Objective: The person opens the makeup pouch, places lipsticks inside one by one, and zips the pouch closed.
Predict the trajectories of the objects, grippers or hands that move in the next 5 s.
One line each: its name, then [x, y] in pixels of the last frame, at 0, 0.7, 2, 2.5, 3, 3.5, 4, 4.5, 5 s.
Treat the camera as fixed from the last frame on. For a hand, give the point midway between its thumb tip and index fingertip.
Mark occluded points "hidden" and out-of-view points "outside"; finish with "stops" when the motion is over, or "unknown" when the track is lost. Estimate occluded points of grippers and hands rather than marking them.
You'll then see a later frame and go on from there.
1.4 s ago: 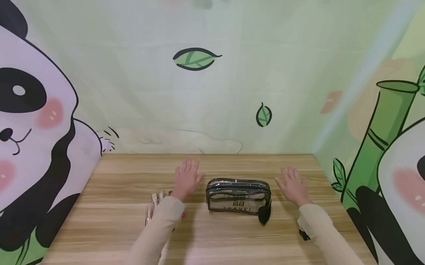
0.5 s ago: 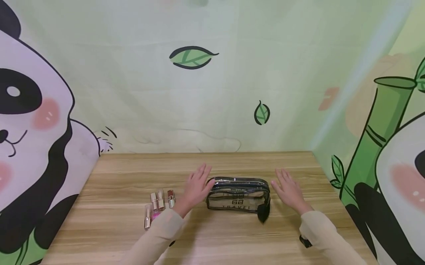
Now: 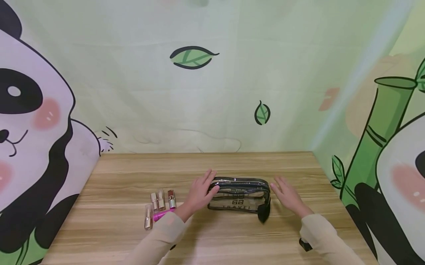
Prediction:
right hand: [266, 176] [263, 186] [260, 189] [259, 188] [258, 186] [258, 189] [261, 188] [263, 184] [263, 184]

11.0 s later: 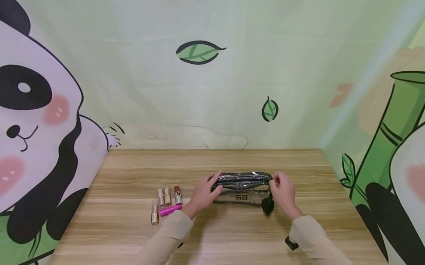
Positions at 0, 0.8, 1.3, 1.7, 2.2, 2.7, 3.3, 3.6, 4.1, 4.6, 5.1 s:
right hand: [267, 177] [259, 175] [255, 176] [255, 176] [253, 177] [247, 177] [237, 179] [233, 179] [229, 178] [225, 179] [233, 183]

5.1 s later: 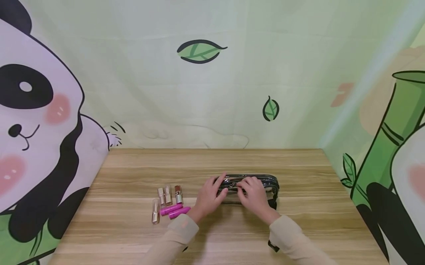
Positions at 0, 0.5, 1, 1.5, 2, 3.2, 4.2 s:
right hand: [233, 182] [251, 177] [262, 171] stops

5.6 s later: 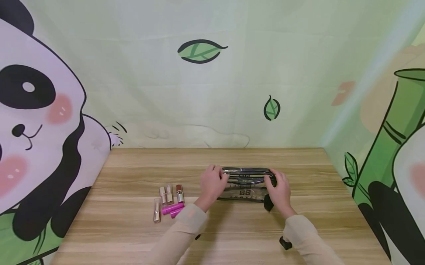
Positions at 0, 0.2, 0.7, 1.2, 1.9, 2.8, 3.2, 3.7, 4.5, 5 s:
left hand: [219, 174] [217, 174] [213, 173] [209, 174] [205, 177] [207, 183] [207, 183] [207, 179] [185, 180] [182, 187]

